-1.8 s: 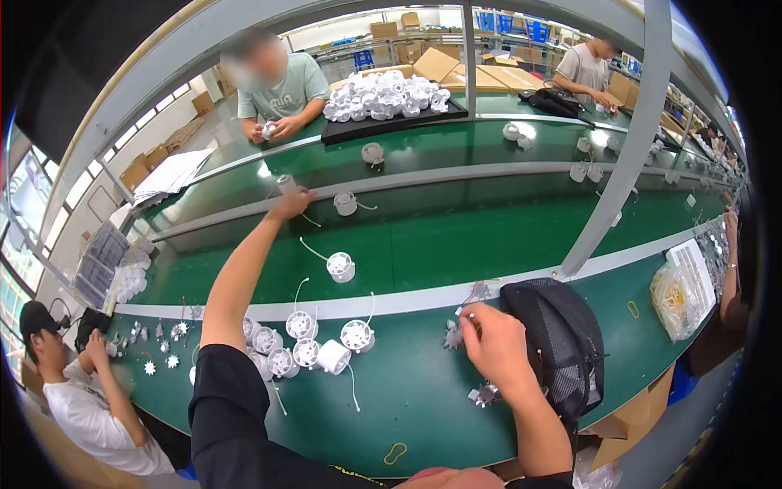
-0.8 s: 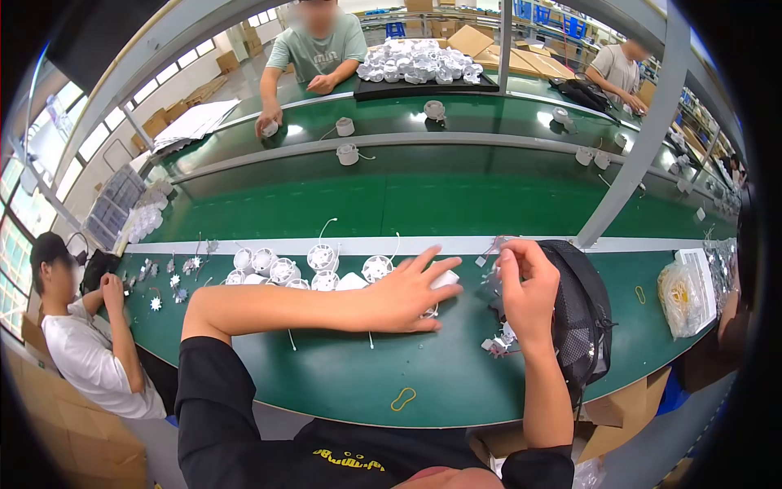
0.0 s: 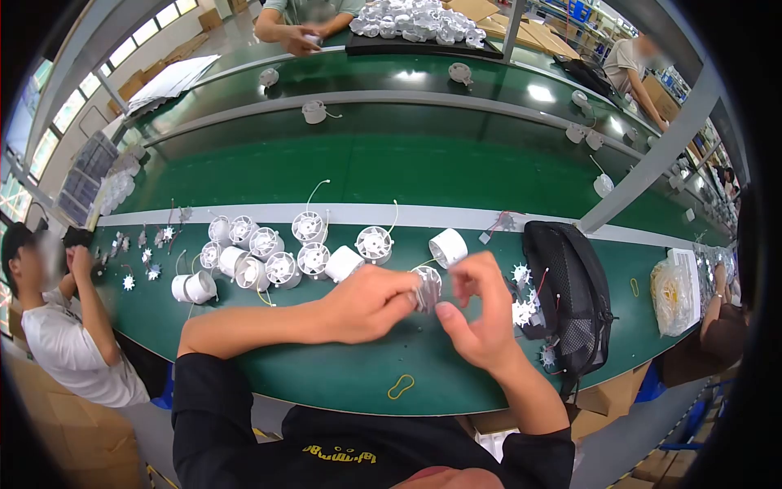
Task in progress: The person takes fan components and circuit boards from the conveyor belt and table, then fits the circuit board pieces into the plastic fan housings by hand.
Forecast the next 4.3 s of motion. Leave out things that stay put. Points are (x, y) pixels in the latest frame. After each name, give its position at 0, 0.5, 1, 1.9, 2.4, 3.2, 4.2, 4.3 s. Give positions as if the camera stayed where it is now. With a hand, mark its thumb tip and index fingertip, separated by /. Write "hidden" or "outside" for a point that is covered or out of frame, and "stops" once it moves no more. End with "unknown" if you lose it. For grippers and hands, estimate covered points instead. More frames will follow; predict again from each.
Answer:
white plastic fan housing: (426, 284) (426, 284) (426, 284) (421, 303) (422, 299) (425, 299) (423, 304) (424, 305)
star-shaped circuit board with wires: (426, 291) (429, 306) (441, 292) (430, 309) (429, 305) (431, 305) (426, 315) (426, 315)
left hand: (414, 304)/(412, 303) (410, 312)/(413, 305) (412, 306)/(416, 292) (402, 307)/(400, 303) (406, 307)/(402, 299) (417, 324)/(417, 300) (407, 328)/(414, 306) (408, 329)/(417, 307)
right hand: (430, 307)/(437, 288) (438, 315)/(435, 301) (447, 293)/(448, 289) (439, 316)/(443, 308) (435, 311)/(438, 289) (436, 311)/(433, 286) (441, 328)/(437, 301) (441, 329)/(437, 300)

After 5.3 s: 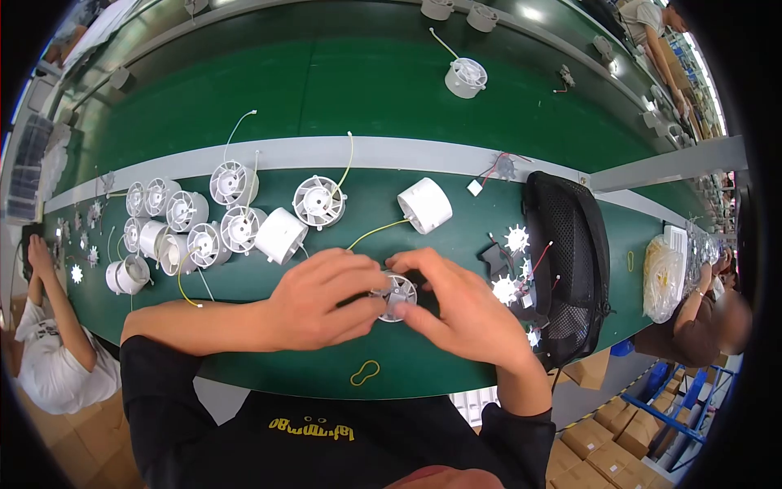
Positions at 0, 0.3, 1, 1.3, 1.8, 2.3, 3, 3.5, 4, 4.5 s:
white plastic fan housing: (395, 297) (396, 300) outside outside hidden hidden hidden hidden hidden hidden
white plastic fan housing: (424, 205) (424, 205) (424, 205) (424, 205) (435, 207) (462, 286) (463, 321) (463, 321) (446, 284) (424, 277)
star-shaped circuit board with wires: (516, 238) (516, 238) (516, 238) (516, 238) (516, 238) (547, 295) (411, 242) (426, 241) (497, 180) (444, 192)
left hand: (370, 311)/(376, 297) (377, 322)/(380, 309) outside outside (425, 244)/(443, 203) (459, 291)/(489, 261) (385, 262)/(395, 271) (411, 273)/(423, 261) (420, 283)/(444, 254) (401, 280)/(423, 266)
right hand: (408, 311)/(406, 269) (398, 305)/(397, 272) (540, 243)/(550, 245) (551, 231)/(554, 234) (566, 253)/(563, 247) (581, 317)/(574, 310) (403, 334)/(405, 314) (449, 267)/(433, 263) (509, 188)/(496, 186) (443, 199)/(443, 206)

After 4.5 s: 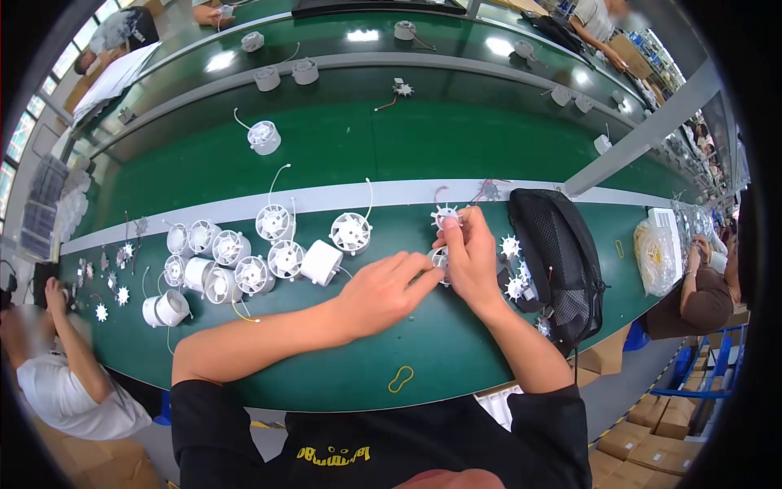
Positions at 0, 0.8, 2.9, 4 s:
white plastic fan housing: (441, 265) (437, 259) (245, 55) hidden
star-shaped circuit board with wires: (445, 218) (444, 256) hidden hidden
left hand: (422, 286)/(438, 271) (418, 271)/(417, 259) (245, 62)/(232, 57) (428, 311)/(429, 267)
right hand: (445, 219)/(446, 226) (451, 257)/(456, 256) (567, 327)/(572, 315) (510, 323)/(518, 316)

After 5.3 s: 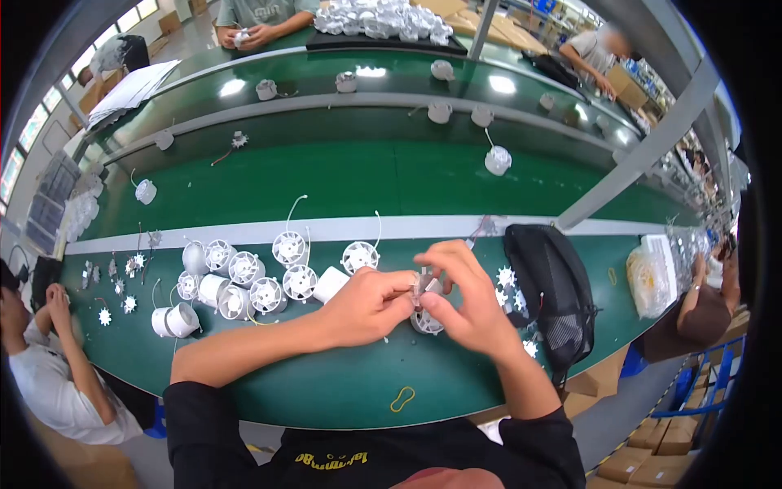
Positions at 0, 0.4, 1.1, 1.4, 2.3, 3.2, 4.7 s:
white plastic fan housing: (428, 318) (428, 318) (428, 318) (419, 299) (417, 297) (429, 288) (436, 285)
star-shaped circuit board with wires: (423, 287) (430, 285) (442, 273) (418, 261) (426, 296) stops
left hand: (411, 299)/(408, 306) (416, 298)/(420, 287) (411, 311)/(426, 284) (413, 309)/(416, 291) (406, 305)/(404, 297) (414, 300)/(423, 285) (408, 309)/(420, 284)
right hand: (422, 288)/(426, 267) (439, 288)/(435, 289) (447, 269)/(445, 271) (420, 262)/(421, 263) (436, 300)/(438, 297) (436, 294)/(427, 273) (441, 307)/(433, 268)

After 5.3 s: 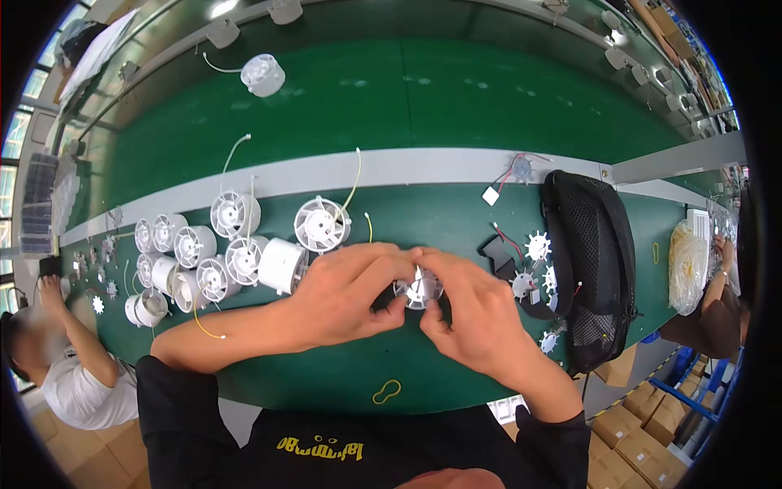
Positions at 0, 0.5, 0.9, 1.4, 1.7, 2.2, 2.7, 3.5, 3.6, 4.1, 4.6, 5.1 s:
white plastic fan housing: (418, 287) (421, 278) (424, 308) outside outside hidden hidden hidden hidden hidden hidden hidden
white plastic fan housing: (263, 75) (263, 75) (263, 75) (215, 96) (197, 106) (178, 118) (392, 355) (392, 334) (392, 332) (392, 319) (403, 306) (424, 328)
star-shaped circuit board with wires: (550, 341) (550, 341) (550, 341) (550, 341) (550, 341) (550, 341) (552, 340) (435, 310) (433, 257) (427, 275) (488, 203) (440, 224)
left hand: (397, 294)/(408, 275) (391, 306)/(397, 292) (410, 312)/(414, 290) outside outside (197, 86)/(178, 96) (390, 349)/(420, 309) (433, 325)/(447, 330) (413, 279)/(432, 297) (398, 301)/(401, 295) (399, 309)/(405, 274) (392, 294)/(389, 288)
right hand: (434, 297)/(423, 249) (432, 288)/(426, 253) (437, 280)/(430, 248) (614, 207)/(613, 192) (635, 205)/(633, 196) (643, 218)/(639, 210) (555, 355)/(563, 353) (409, 363)/(406, 367) (391, 360)/(383, 365) (418, 301)/(419, 273) (486, 216)/(483, 213) (444, 235)/(444, 235)

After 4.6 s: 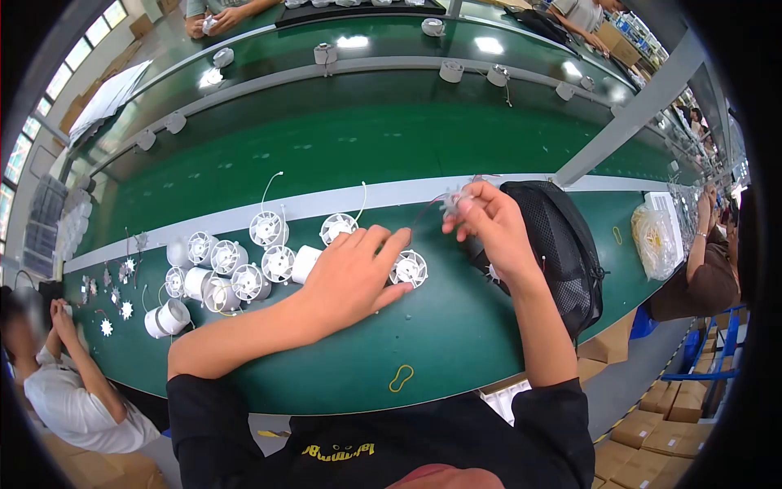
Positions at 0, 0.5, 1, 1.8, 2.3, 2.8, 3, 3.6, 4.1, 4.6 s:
white plastic fan housing: (408, 269) (425, 276) (425, 276) (423, 275) (420, 274) (423, 273) (424, 273) (419, 267) (420, 265) (425, 267)
star-shaped circuit board with wires: (456, 203) (426, 227) (469, 227) (432, 275) (429, 274) (430, 275) (430, 276) (426, 278) stops
left hand: (404, 283)/(406, 250) (397, 279)/(395, 269) (407, 283)/(402, 281) (409, 291)/(407, 273) (400, 288)/(400, 280) (416, 298)/(411, 274) (415, 300)/(411, 273) (409, 289)/(410, 266) (407, 286)/(408, 268) (415, 297)/(417, 275)
right hand: (454, 205)/(452, 205) (429, 226)/(429, 230) (479, 224)/(473, 226) (440, 275)/(438, 270) (433, 272)/(431, 261) (433, 276)/(424, 257) (435, 276)/(424, 255) (437, 292)/(422, 253) (437, 285)/(424, 251) (425, 279)/(419, 251)

